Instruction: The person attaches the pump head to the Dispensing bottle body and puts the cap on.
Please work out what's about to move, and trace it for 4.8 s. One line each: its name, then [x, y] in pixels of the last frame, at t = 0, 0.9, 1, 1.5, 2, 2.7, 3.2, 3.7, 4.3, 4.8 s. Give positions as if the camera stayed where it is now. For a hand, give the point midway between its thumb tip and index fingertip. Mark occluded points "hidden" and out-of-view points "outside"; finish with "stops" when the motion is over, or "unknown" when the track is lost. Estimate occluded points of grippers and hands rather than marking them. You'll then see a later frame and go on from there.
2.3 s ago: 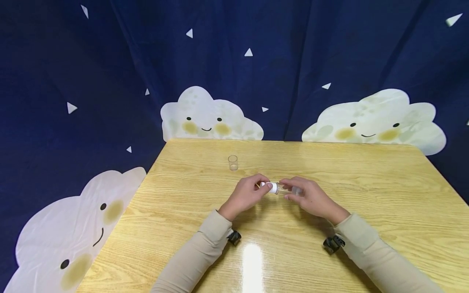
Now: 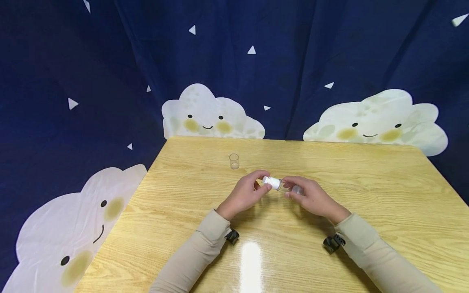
clear dispensing bottle body: [291, 187] [292, 186] [292, 185] [293, 179] [291, 179] [284, 174] stops
white pump head: [272, 182] [273, 180] [273, 179] [276, 170] [275, 168] [281, 159] stops
left hand: [273, 180] [262, 180] [262, 182] [262, 179] [262, 179] [263, 181] [264, 182] [263, 184] [262, 182] [248, 154]
right hand: [286, 187] [287, 184] [287, 184] [288, 179] [286, 177] [283, 167] stops

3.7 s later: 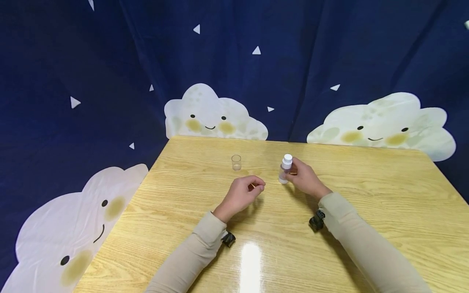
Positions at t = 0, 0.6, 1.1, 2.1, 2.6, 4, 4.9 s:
clear plastic cap: [237, 162] [237, 162] [237, 162] [237, 162] [238, 162] [237, 153] [253, 144]
left hand: [266, 186] [265, 184] [251, 156] [236, 154] [239, 163] [240, 156] [252, 144]

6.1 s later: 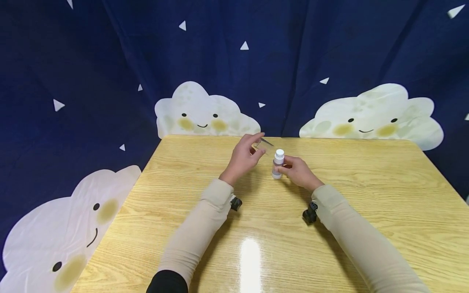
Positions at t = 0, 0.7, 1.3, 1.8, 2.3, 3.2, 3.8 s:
clear plastic cap: [265, 144] [273, 146] [279, 151] stops
left hand: [266, 141] [277, 146] [282, 151] stops

